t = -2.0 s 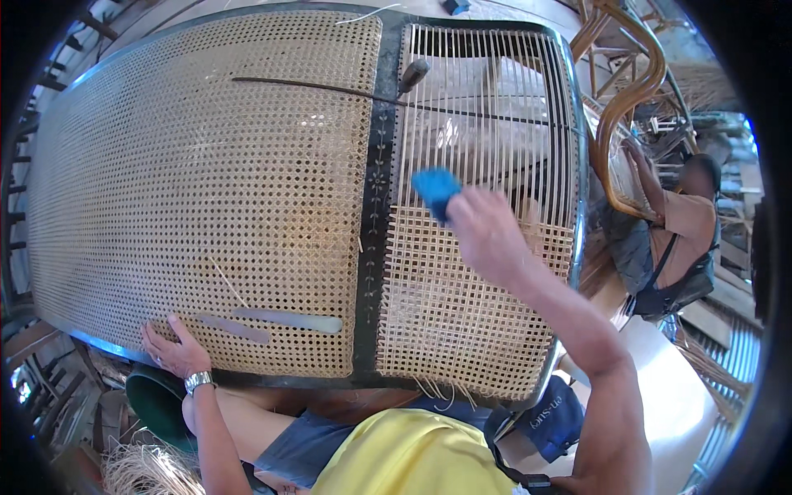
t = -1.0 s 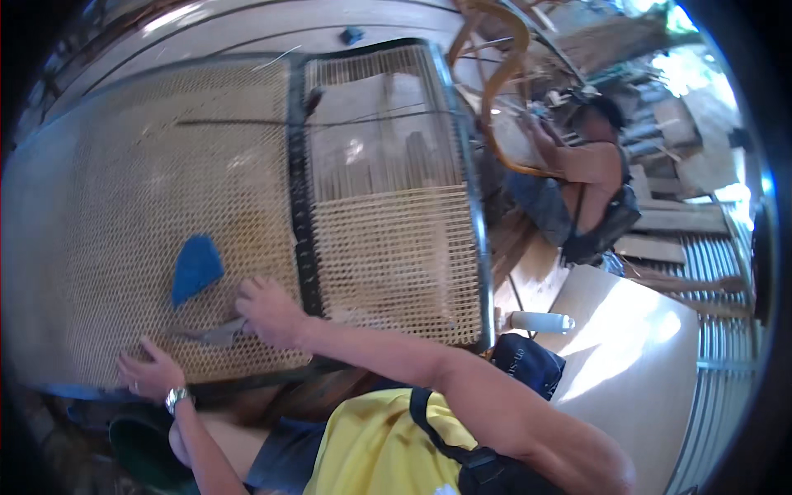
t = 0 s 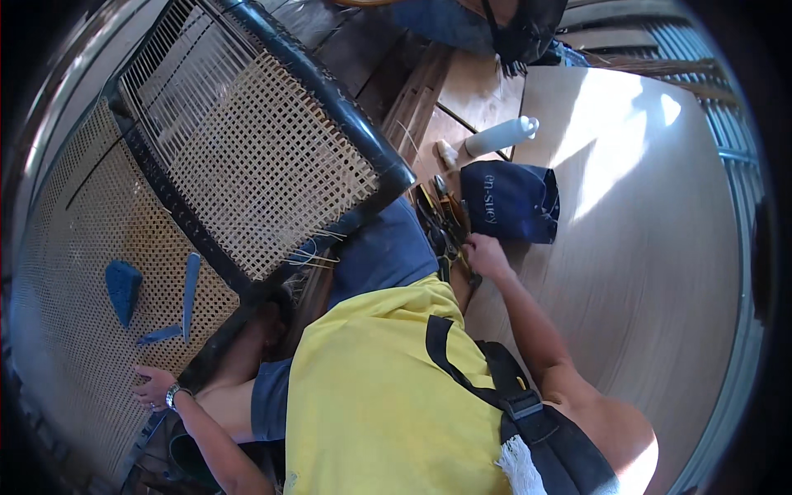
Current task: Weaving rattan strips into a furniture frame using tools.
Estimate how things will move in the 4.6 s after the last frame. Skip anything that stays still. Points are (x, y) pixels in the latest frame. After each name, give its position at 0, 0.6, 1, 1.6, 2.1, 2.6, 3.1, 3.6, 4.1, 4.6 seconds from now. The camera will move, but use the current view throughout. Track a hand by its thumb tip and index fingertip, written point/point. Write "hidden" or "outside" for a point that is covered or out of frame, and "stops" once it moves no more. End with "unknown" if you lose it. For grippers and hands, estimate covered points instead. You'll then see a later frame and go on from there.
long steel knife blade: (191, 293) (191, 293) (191, 293) (191, 293) (191, 293) (191, 293) (235, 238) (173, 90) (168, 68) (189, 99)
right hand: (464, 245)/(466, 243) (440, 278)/(450, 269) (484, 253)/(492, 240) (451, 274)/(454, 261) (447, 245)/(452, 238) (446, 243)/(450, 237) (240, 228)/(227, 209) (191, 77)/(195, 81) (188, 44)/(192, 52) (192, 55)/(201, 62)

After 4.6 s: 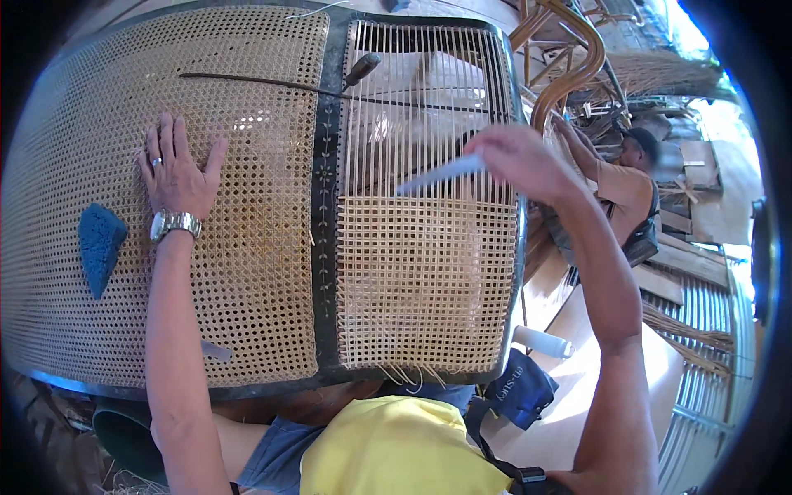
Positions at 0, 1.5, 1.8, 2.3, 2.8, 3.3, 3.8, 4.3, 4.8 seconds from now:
long steel knife blade: (443, 173) (404, 181) (462, 116) (473, 181) (521, 157) (533, 181) (545, 193) (436, 233) (213, 225)
left hand: (217, 144)/(175, 118) (350, 238)/(318, 186) (358, 245)/(341, 196) (360, 239)/(334, 197) (356, 235)/(332, 195) (354, 235)/(329, 194) (351, 231)/(326, 191) (326, 224)/(299, 189) (221, 257)/(219, 261)
right hand: (485, 141)/(474, 148) (443, 144)/(434, 153) (500, 115)/(489, 116) (513, 160)/(503, 162) (544, 165)/(535, 167) (562, 178)/(555, 181) (581, 176)/(575, 176) (478, 269)/(468, 266) (399, 367)/(396, 342)

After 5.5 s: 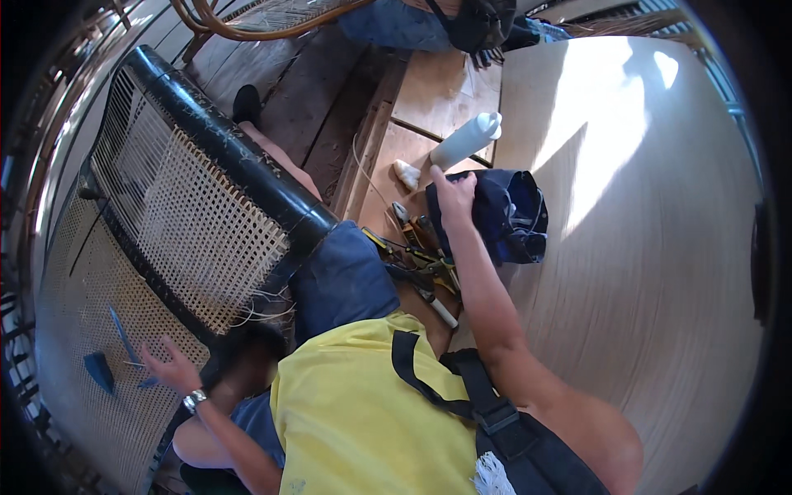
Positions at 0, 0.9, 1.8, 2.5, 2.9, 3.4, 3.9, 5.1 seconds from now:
white plastic glue bottle: hidden hidden hidden hidden hidden outside (157, 380) (96, 221)
navy tool pouch with white lettering: (495, 217) hidden hidden hidden (465, 217) stops
left hand: (162, 341)/(140, 346) outside (295, 483)/(292, 480) (227, 438)/(230, 431) (303, 455)/(297, 454) outside (193, 415)/(170, 421) (178, 322)/(153, 332)
right hand: (430, 171)/(462, 172) (270, 134)/(273, 111) (308, 122)/(311, 99) (323, 125)/(325, 103) (268, 201)/(260, 186) (234, 435)/(230, 427) (149, 369)/(152, 365) (95, 240)/(95, 216)

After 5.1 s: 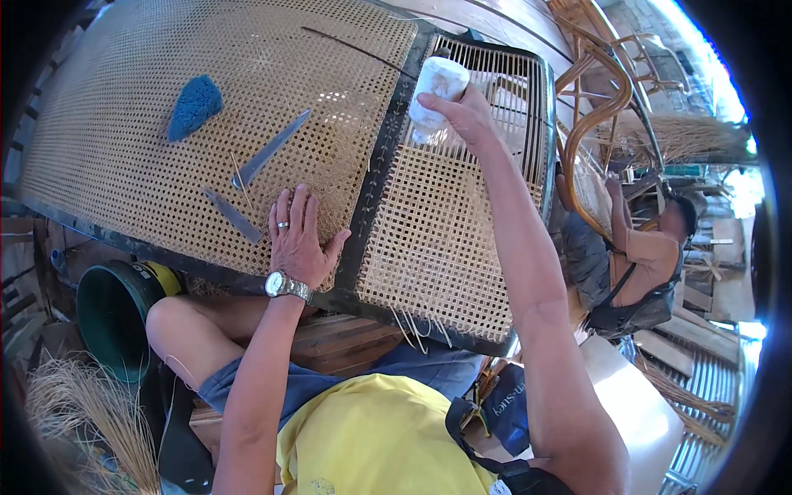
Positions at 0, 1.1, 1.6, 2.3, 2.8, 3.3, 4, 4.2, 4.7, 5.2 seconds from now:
white plastic glue bottle: (437, 94) (422, 100) (418, 98) (417, 99) (413, 100) (424, 101) (434, 105) (440, 105) (461, 108) (406, 148)
right hand: (420, 98)/(432, 84) (407, 104)/(418, 86) (402, 104)/(416, 84) (404, 102)/(416, 84) (400, 105)/(414, 84) (409, 103)/(423, 84) (420, 107)/(438, 89) (426, 109)/(445, 91) (447, 112)/(465, 95) (434, 137)/(403, 128)

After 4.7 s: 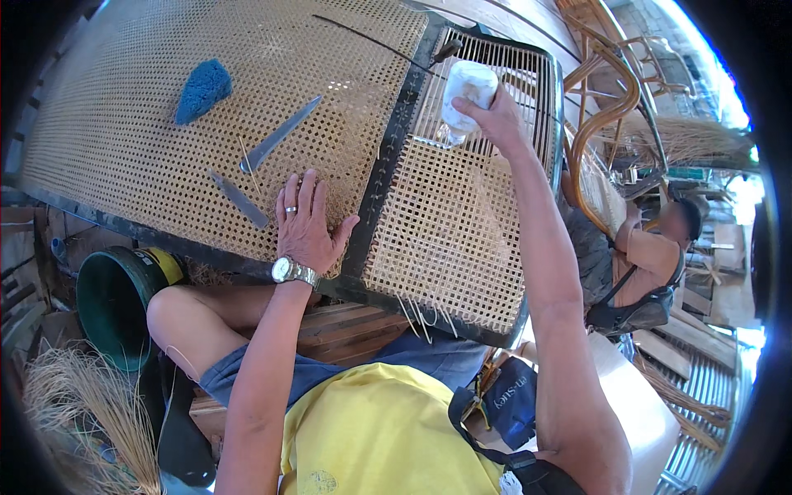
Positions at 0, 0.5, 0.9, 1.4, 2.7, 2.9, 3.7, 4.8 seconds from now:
white plastic glue bottle: (468, 99) (412, 139) (130, 385) (192, 390) hidden hidden hidden hidden
left hand: (352, 218)/(320, 182) (372, 212)/(332, 173) (129, 398)/(105, 382) (196, 387)/(184, 380) (235, 333)/(220, 326) (184, 352)/(171, 350) (464, 175)/(421, 140) (463, 188)/(433, 150)
right hand: (454, 103)/(472, 86) (444, 126)/(412, 116) (154, 355)/(156, 357) (300, 349)/(293, 336) (530, 267)/(528, 256) (577, 195)/(581, 193) (561, 152)/(562, 157) (561, 153)/(558, 157)

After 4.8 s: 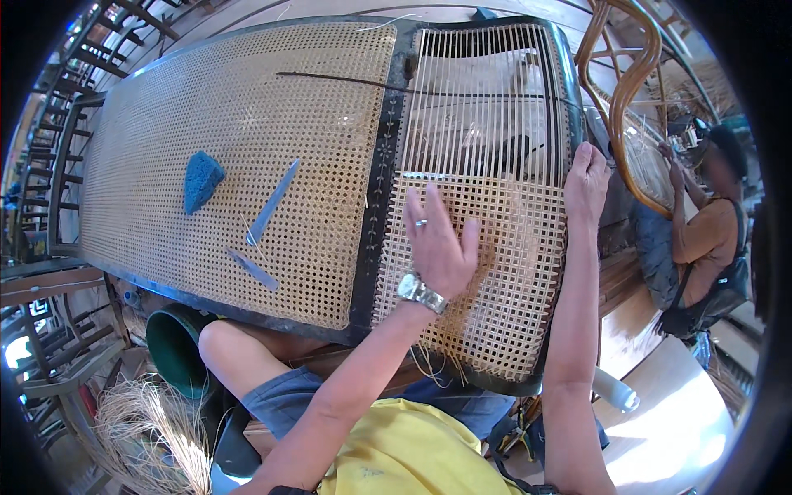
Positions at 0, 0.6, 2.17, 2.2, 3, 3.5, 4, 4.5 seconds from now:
long loose rattan strip: hidden hidden hidden hidden (235, 419) (235, 419) (228, 398) (235, 413)
left hand: (467, 219)/(424, 184) (434, 196)/(385, 171) (478, 248)/(436, 198) (463, 249)/(418, 204) (274, 357)/(269, 352) (219, 400)/(226, 402) (218, 421)/(218, 416) (225, 426)/(224, 422)
right hand: (585, 144)/(589, 147) (584, 144)/(589, 148) (578, 132)/(578, 136) (588, 136)/(587, 140) (597, 135)/(606, 133) (621, 165)/(628, 164) (606, 171)/(620, 171) (429, 240)/(449, 200)

